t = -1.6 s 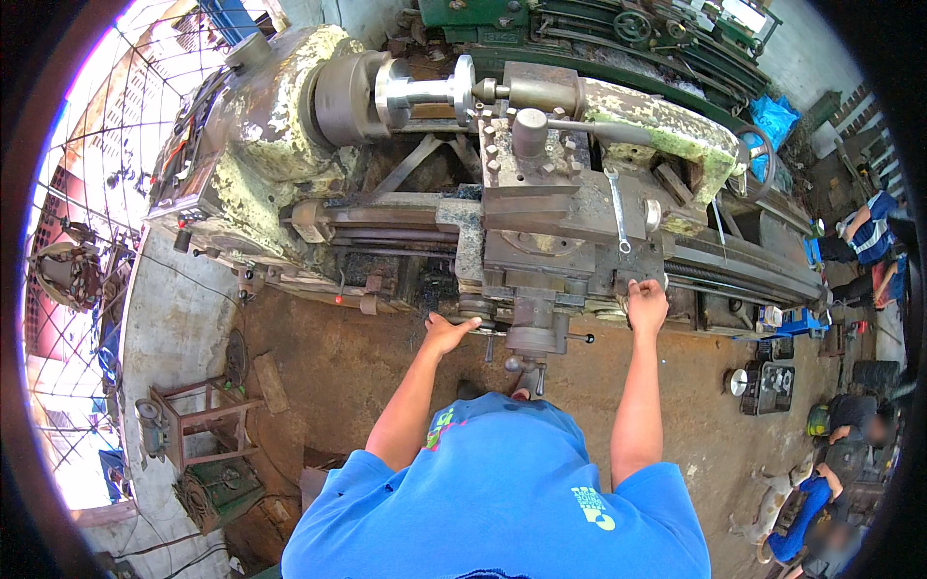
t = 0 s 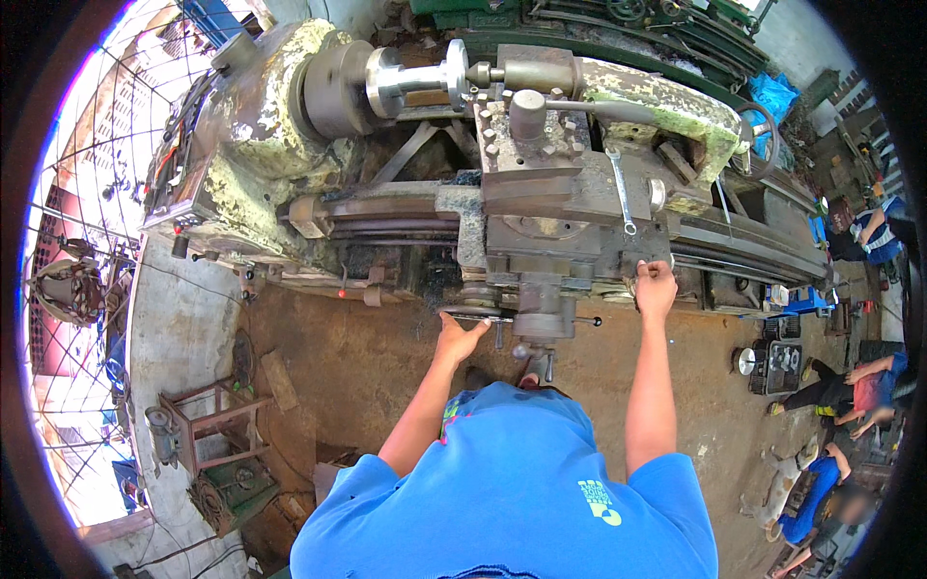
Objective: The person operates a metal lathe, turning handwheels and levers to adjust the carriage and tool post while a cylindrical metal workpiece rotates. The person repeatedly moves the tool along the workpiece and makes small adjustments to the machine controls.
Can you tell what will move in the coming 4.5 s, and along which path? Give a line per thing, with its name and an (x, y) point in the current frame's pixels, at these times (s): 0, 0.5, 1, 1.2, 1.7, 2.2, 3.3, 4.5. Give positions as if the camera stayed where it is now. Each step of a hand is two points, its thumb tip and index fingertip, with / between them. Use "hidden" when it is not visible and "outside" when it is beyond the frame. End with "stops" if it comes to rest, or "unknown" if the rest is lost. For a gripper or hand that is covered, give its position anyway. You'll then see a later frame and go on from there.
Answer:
left hand: (488, 323)/(439, 315) (484, 313)/(438, 308) (472, 325)/(435, 310) (476, 322)/(435, 311) (445, 323)/(432, 318) (437, 360)/(424, 362) (480, 311)/(430, 306) unknown

